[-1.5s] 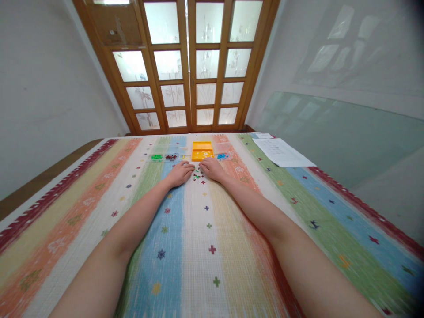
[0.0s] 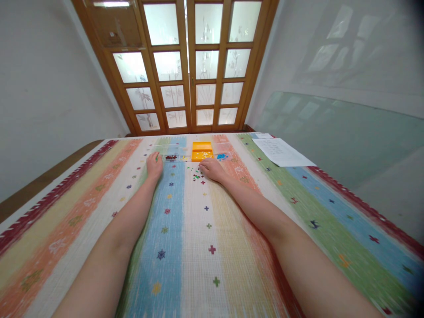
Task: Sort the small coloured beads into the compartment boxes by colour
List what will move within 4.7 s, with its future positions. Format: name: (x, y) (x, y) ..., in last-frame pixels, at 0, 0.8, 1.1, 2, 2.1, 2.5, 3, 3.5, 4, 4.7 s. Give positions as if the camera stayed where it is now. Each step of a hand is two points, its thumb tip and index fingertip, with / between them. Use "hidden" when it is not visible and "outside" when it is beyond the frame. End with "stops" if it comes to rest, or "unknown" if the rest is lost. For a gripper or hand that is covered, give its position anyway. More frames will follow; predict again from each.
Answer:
left hand: (160, 156)/(161, 153) (180, 163)/(183, 162) (197, 175)/(201, 171) (199, 175)/(203, 175) (199, 174)/(203, 174) (189, 165)/(195, 163) (182, 164)/(185, 161) (195, 177)/(198, 170) (192, 172)/(196, 166) (166, 160)/(164, 155)

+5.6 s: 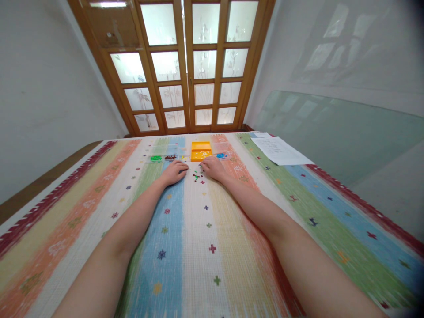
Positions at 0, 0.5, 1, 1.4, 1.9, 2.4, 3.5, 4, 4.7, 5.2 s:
small green bead: hidden hidden hidden hidden hidden hidden hidden (191, 172) (190, 173) (171, 164)
left hand: (186, 172)/(191, 170) (178, 167)/(186, 163) (155, 162)/(158, 155) (184, 169)/(189, 168) (194, 180)/(204, 179) (198, 180)/(203, 174) (200, 178)/(199, 168) (191, 172)/(193, 169) (190, 173)/(191, 174) (173, 162)/(172, 161)
right hand: (202, 164)/(202, 168) (202, 164)/(202, 168) (204, 163)/(203, 166) (207, 161)/(205, 164) (205, 162)/(205, 166) (205, 162)/(205, 166) (204, 165)/(197, 163) (199, 165)/(194, 161) (200, 165)/(195, 164) (200, 166)/(195, 165)

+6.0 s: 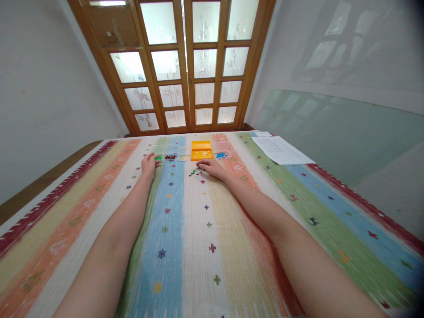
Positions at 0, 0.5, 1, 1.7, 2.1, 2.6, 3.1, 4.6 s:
left hand: (157, 157)/(156, 154) (192, 175)/(191, 174) (190, 172)/(194, 170) (188, 171)/(192, 169) (188, 171)/(193, 171) (187, 171)/(192, 169) (184, 173)/(190, 170) (196, 177)/(200, 171)

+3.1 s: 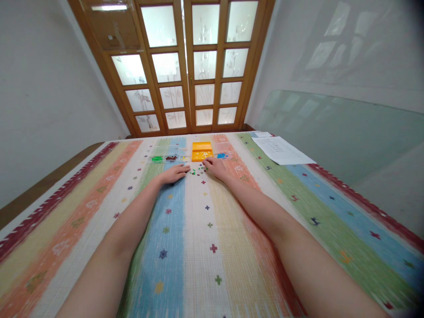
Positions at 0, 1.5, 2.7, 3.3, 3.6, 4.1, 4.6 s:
left hand: (185, 174)/(191, 171) (197, 178)/(201, 171) (164, 158)/(163, 154) (190, 174)/(194, 173) (190, 173)/(192, 175) (166, 160)/(167, 159) (153, 159)/(151, 154)

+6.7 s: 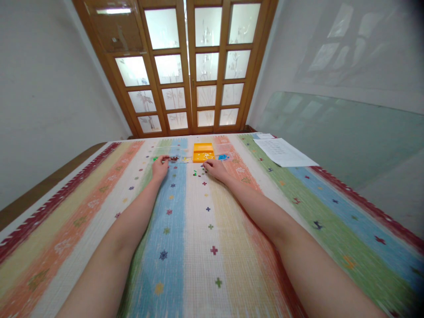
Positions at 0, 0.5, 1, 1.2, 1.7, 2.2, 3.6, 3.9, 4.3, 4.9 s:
left hand: (168, 161)/(169, 157) (166, 163)/(168, 158) (170, 163)/(173, 159) (181, 167)/(184, 166) (193, 177)/(194, 176) (191, 177)/(194, 178) (167, 164)/(169, 160) (167, 164)/(170, 159) (170, 164)/(172, 159) (192, 175)/(198, 173)

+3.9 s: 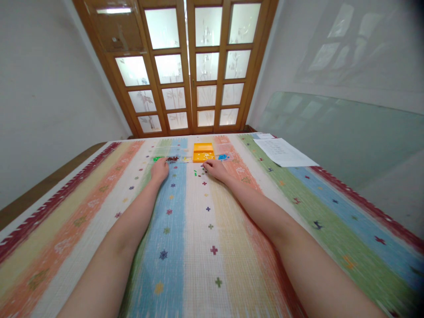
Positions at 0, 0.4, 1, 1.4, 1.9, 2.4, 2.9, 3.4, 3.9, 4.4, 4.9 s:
left hand: (167, 164)/(170, 159) (170, 164)/(172, 159) (192, 174)/(198, 173) (193, 175)/(200, 174) (183, 168)/(190, 164) (176, 164)/(178, 157) (190, 170)/(193, 167) (178, 164)/(181, 159) (179, 162)/(179, 161) (178, 162)/(180, 164) (175, 162)/(180, 161)

